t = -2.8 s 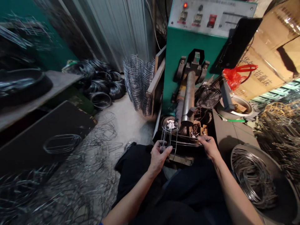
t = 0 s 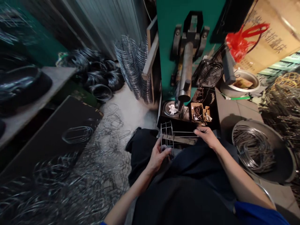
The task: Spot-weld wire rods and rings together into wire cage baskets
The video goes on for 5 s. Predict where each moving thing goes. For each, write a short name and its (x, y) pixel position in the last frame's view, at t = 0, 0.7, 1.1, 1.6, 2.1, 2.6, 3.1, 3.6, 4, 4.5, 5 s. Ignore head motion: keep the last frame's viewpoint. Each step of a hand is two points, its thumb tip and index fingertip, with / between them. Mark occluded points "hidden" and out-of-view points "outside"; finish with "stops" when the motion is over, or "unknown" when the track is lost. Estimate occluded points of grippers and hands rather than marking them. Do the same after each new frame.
wire cage basket with long arched handle: (172, 137) (177, 121) (178, 120) (177, 119) (176, 120) (177, 116) (178, 114) (184, 158) (183, 161) (182, 155) (181, 153)
left hand: (171, 149)/(163, 136) (176, 129)/(166, 117) (176, 126)/(167, 115) (176, 125)/(167, 115) (175, 123)/(167, 114) (175, 119)/(168, 110) (175, 116)/(168, 108) (163, 150)/(164, 147) (174, 132)/(177, 128) (171, 121)/(174, 119) (167, 116)/(171, 117)
right hand: (194, 131)/(202, 136) (197, 113)/(205, 118) (197, 111)/(205, 116) (200, 110)/(204, 114) (195, 114)/(199, 120) (194, 109)/(199, 116) (195, 107)/(200, 114) (201, 132)/(200, 136) (192, 135)/(189, 128) (190, 123)/(187, 119) (190, 118)/(186, 113)

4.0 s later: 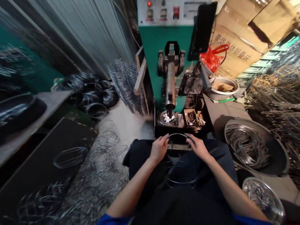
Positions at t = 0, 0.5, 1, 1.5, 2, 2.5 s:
wire cage basket with long arched handle: (181, 166) (179, 160) (177, 158) stops
left hand: (169, 138)/(171, 133) (164, 128)/(167, 126) (160, 124)/(164, 125) stops
right hand: (186, 138)/(183, 133) (183, 128)/(179, 124) (181, 123)/(178, 118) stops

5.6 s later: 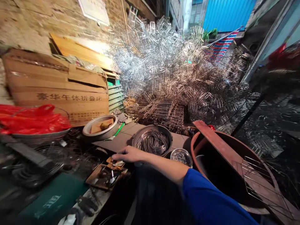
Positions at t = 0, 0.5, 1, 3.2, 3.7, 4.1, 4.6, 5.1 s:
right hand: (111, 159)/(118, 163) (94, 205)/(113, 192) (98, 195)/(115, 187) unknown

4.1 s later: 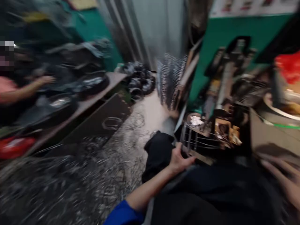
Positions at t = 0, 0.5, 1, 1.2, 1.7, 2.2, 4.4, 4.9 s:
wire cage basket with long arched handle: (195, 141) (197, 134) (195, 133) (193, 130) (190, 126) (190, 125) (196, 159) (196, 144)
left hand: (197, 158)/(188, 153) (197, 153)/(188, 150) (195, 150)/(184, 149) (194, 148)/(183, 148) (191, 144)/(181, 144) (191, 141)/(180, 140) unknown

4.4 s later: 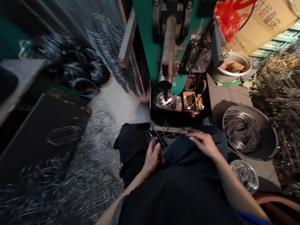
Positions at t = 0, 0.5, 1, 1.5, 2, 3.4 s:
wire cage basket with long arched handle: (161, 141) (159, 126) (153, 115) (148, 110) (146, 109) hidden
right hand: (191, 138)/(187, 136) (181, 127)/(174, 124) (171, 115)/(166, 115) (167, 109)/(163, 108) (168, 107)/(166, 106) (184, 129)/(186, 129)

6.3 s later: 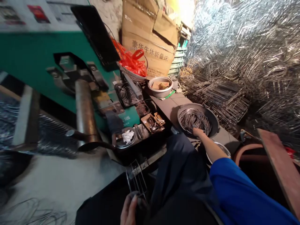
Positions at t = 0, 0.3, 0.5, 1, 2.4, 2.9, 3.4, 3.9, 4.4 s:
oval wire cage basket: (137, 180) (135, 179) (135, 178) (123, 176) (109, 171) (107, 166) (106, 163) (105, 160) (105, 159)
U-shaped bent wire rod: hidden hidden hidden hidden (131, 154) (128, 151) (128, 148) (127, 147) (127, 144)
left hand: (138, 197)/(136, 193) (134, 195)/(134, 191) (134, 191)/(133, 188) (123, 187)/(123, 185) (107, 179)/(112, 177) (104, 173)/(111, 171) (103, 168)/(111, 167) (102, 164)/(109, 164) (102, 162)/(109, 162)

